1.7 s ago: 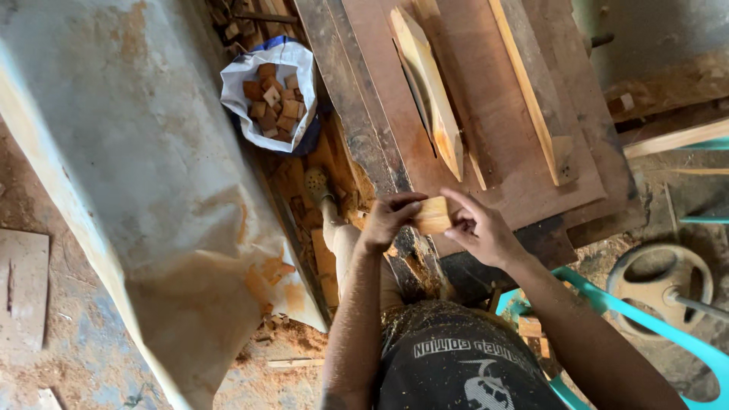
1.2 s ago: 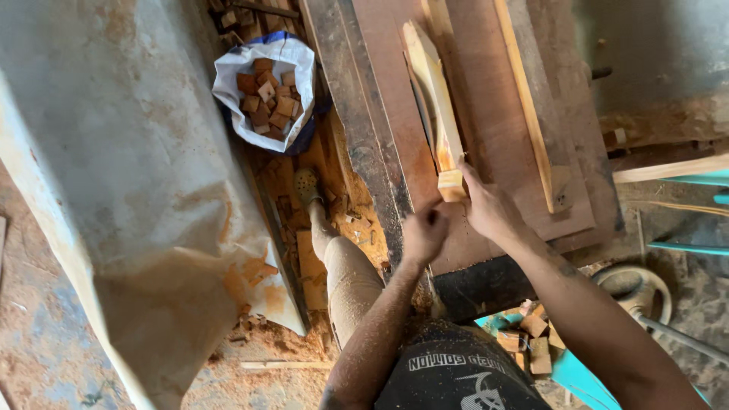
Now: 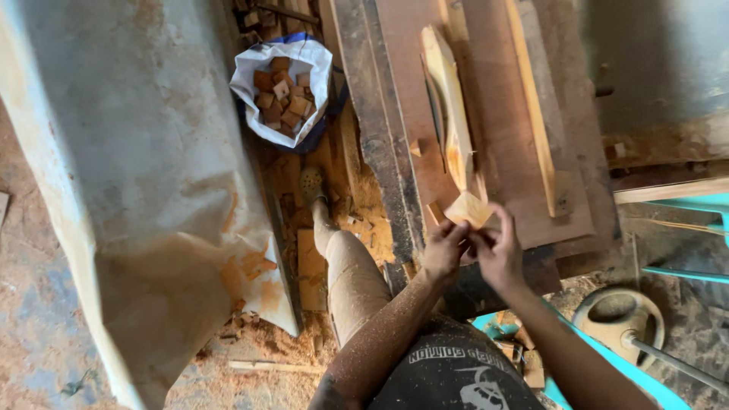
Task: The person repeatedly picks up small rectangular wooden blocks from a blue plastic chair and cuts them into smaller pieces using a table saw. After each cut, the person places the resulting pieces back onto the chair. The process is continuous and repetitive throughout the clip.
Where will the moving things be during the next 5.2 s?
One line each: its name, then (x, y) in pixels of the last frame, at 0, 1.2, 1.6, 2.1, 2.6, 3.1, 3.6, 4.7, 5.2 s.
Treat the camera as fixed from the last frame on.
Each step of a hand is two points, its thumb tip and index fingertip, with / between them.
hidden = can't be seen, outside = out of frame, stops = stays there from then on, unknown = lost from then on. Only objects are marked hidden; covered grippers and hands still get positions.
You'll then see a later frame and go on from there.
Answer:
light tan wooden block: (468, 211) (451, 149) (452, 138) (410, 218) (405, 214) (325, 150) hidden hidden hidden
brown-faced wooden block: hidden hidden hidden hidden hidden hidden hidden (533, 346) (503, 303)
left hand: (462, 221)/(470, 216) (473, 201)/(454, 169) (487, 274)/(484, 262) (414, 227)/(415, 230) (401, 202)/(402, 190) (327, 184)/(328, 180) (455, 254)/(460, 240) (436, 308)/(430, 298) (492, 304)/(495, 299)
right hand: (474, 229)/(487, 205) (459, 158)/(461, 126) (463, 158)/(460, 125) (464, 286)/(478, 249) (483, 308)/(486, 288) (452, 301)/(452, 279) (481, 332)/(482, 325) (540, 350)/(530, 334) (522, 323)/(521, 279)

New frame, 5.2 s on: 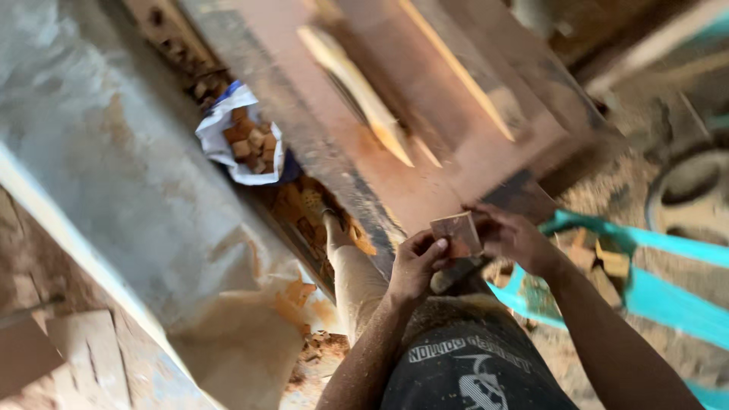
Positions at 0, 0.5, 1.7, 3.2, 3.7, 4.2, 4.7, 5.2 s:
brown-faced wooden block: (456, 236) (377, 169) (339, 94) (371, 145) (351, 124) (379, 156) (399, 180) (378, 172)
left hand: (445, 241)/(452, 235) (384, 203)/(379, 192) (445, 228)/(444, 217) (402, 189)/(370, 166) (405, 212)/(408, 209) (395, 199)/(398, 194) (391, 187)/(401, 181) (403, 208)/(390, 193)
right hand: (477, 247)/(465, 205) (392, 186)/(383, 148) (347, 110)/(332, 79) (382, 153)/(363, 124) (361, 131)/(345, 105) (392, 161)/(376, 135) (408, 187)/(392, 154) (393, 177)/(373, 144)

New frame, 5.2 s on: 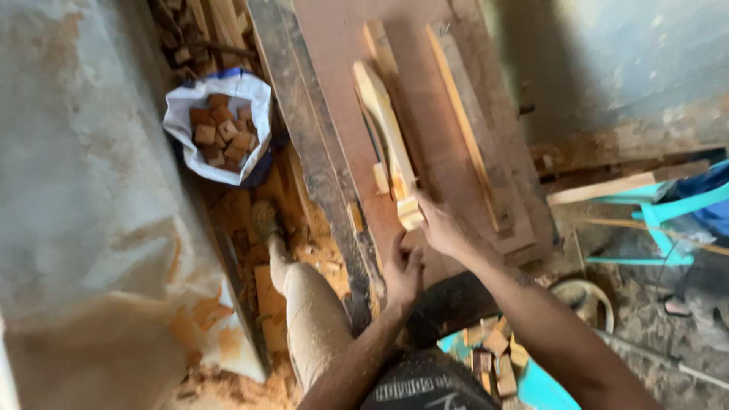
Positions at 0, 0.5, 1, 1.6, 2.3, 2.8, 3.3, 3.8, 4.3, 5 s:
brown-faced wooden block: (410, 212) (399, 173) (386, 133) (425, 239) (406, 197) (400, 174) (385, 134) (406, 264) hidden hidden
left hand: (417, 250)/(404, 230) (428, 218)/(400, 187) (451, 262)/(445, 249) (412, 235)/(419, 225) (434, 246)/(407, 213) (431, 221)/(406, 190) (433, 257)/(424, 240) (395, 267)/(395, 258) (272, 254)/(269, 262) (397, 326)/(394, 319)
right hand: (422, 221)/(415, 185) (409, 183)/(404, 150) (400, 148)/(389, 123) (439, 241)/(435, 204) (416, 210)/(415, 172) (408, 184)/(407, 150) (392, 143)/(387, 112) (421, 275)/(420, 237) (447, 351)/(445, 360) (477, 331)/(481, 329)

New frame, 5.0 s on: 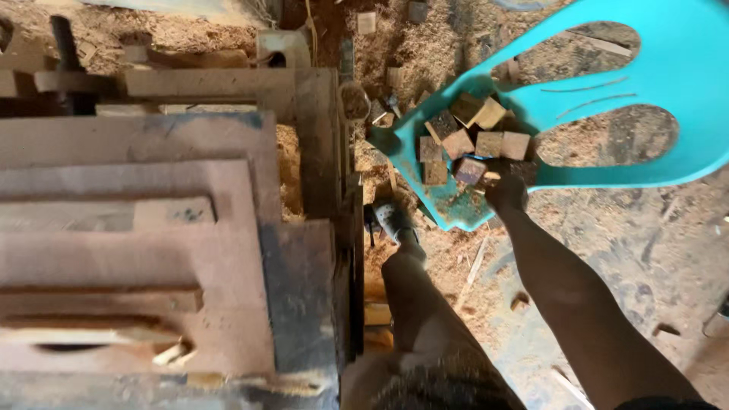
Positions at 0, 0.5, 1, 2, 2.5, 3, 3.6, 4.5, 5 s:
wooden block with a purple-red face: (469, 172) (461, 168) (468, 216) (234, 401) (194, 376) (161, 350) (117, 341) (248, 345) (222, 386)
left hand: (368, 345)/(359, 342) (356, 325)/(340, 316) (274, 317)/(242, 315) (248, 388)/(251, 359) (255, 346)/(246, 326) (237, 340)/(195, 335) (271, 353)/(255, 325) (266, 355)/(278, 337) unknown
right hand: (484, 181)/(488, 170) (455, 176)/(472, 152) (460, 205)/(470, 186) (262, 401)/(214, 370) (231, 359)/(182, 341) (194, 332)/(142, 325) (142, 327)/(94, 320) (280, 331)/(245, 315) unknown

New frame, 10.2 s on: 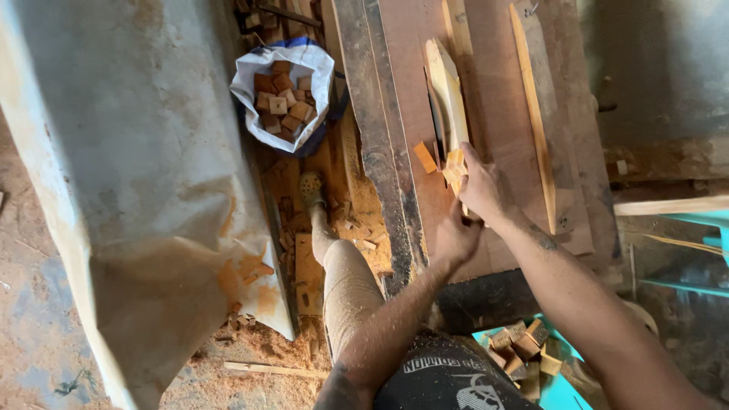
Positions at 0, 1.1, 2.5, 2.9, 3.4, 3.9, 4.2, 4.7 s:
wooden block with a purple-red face: (456, 170) (467, 238) (444, 147) (463, 209) (407, 241) hidden hidden hidden
left hand: (477, 222)/(456, 187) (450, 234)/(453, 224) (493, 268)/(483, 248) (447, 264)/(447, 258) (396, 245)/(399, 248) (357, 247)/(356, 241) (357, 267)/(355, 258) (369, 281)/(364, 268)
right hand: (464, 177)/(464, 141) (482, 245)/(486, 211) (452, 156)/(451, 124) (469, 218)/(469, 183) (481, 292)/(487, 258) (486, 341)/(488, 348) (495, 350)/(517, 356) (507, 328)/(513, 331)

